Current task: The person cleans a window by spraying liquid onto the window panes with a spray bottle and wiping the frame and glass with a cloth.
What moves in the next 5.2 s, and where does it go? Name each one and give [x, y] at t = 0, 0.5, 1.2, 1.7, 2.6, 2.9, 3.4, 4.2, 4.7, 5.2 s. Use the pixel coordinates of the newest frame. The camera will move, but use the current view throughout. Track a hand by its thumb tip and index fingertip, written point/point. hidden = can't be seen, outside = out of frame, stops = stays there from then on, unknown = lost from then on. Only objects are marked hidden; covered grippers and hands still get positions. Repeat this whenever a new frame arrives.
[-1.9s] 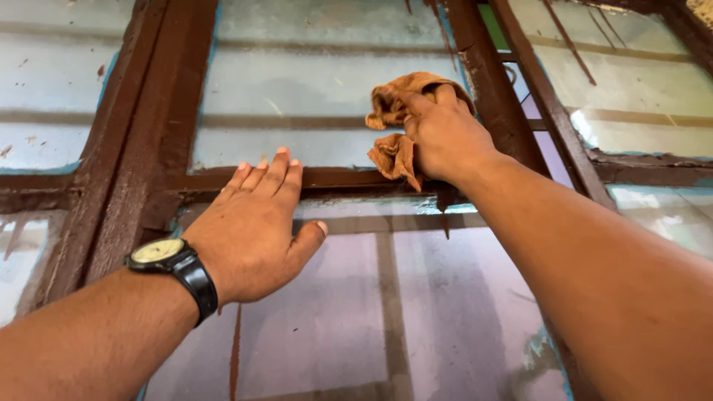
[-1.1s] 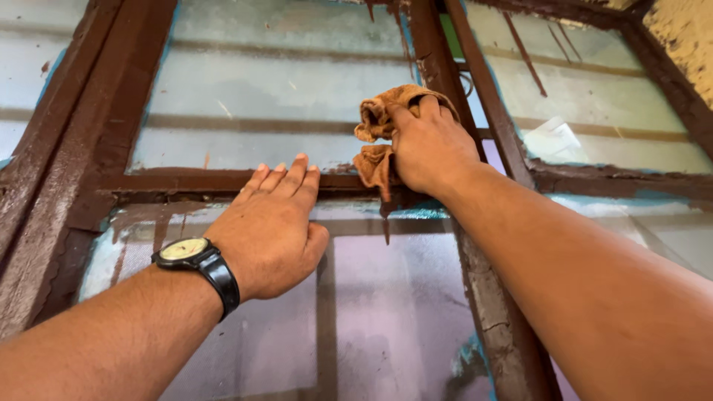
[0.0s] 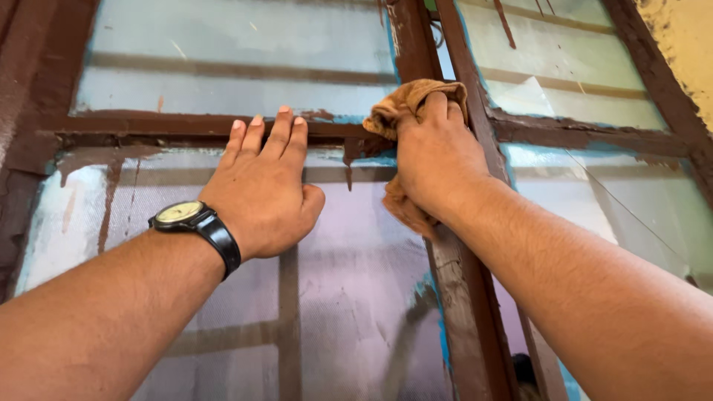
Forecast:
orange-brown cloth: [414, 117] [422, 146] [433, 233] [434, 267] outside outside outside outside outside outside
left hand: [306, 188]/[292, 119] [314, 206]/[308, 137] [326, 302]/[335, 227] [315, 387]/[335, 297] outside/[306, 351] outside/[285, 351] outside/[204, 383] outside outside outside
right hand: [416, 161]/[416, 140] [424, 189]/[424, 151] [435, 279]/[419, 216] [434, 339]/[426, 265] outside outside/[361, 396] outside outside outside outside

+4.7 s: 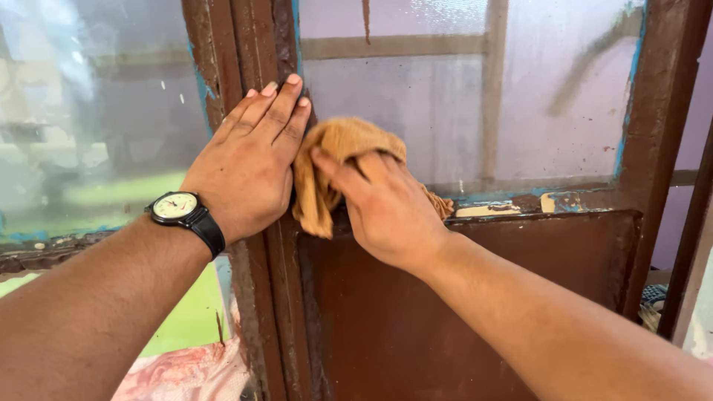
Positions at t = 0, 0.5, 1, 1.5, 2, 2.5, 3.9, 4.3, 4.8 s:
orange-brown cloth: [345, 159] [312, 160] [311, 84] outside outside outside outside outside outside
left hand: [281, 155]/[300, 100] [260, 143]/[265, 78] [261, 135]/[265, 55] [249, 69]/outside [258, 15]/outside outside outside outside outside
right hand: [352, 195]/[320, 156] [312, 202]/[285, 147] [317, 128]/[282, 61] [326, 48]/outside outside outside outside outside outside

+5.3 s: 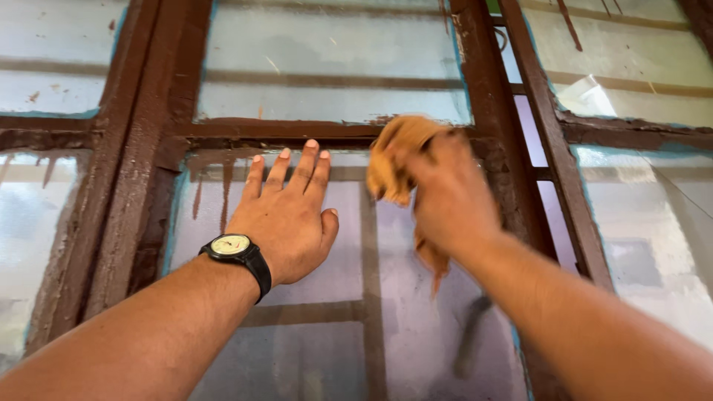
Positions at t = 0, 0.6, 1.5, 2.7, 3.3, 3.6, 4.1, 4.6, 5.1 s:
orange-brown cloth: [408, 154] [449, 164] [454, 126] [444, 72] [372, 63] [318, 74] [271, 57] [212, 70] [231, 95]
left hand: [325, 212]/[323, 151] [352, 197]/[345, 137] [364, 177]/[346, 130] [336, 174]/[325, 121] [234, 177]/[217, 118] [215, 165]/[198, 110] [174, 167]/[173, 111] [181, 163]/[172, 105] [176, 164]/[166, 94]
right hand: [426, 180]/[393, 146] [467, 191]/[432, 153] [458, 157]/[439, 111] [445, 95]/[431, 53] [363, 96]/[361, 62] [317, 100]/[296, 66] [256, 89]/[243, 56] [194, 95]/[184, 59] [236, 118]/[202, 89]

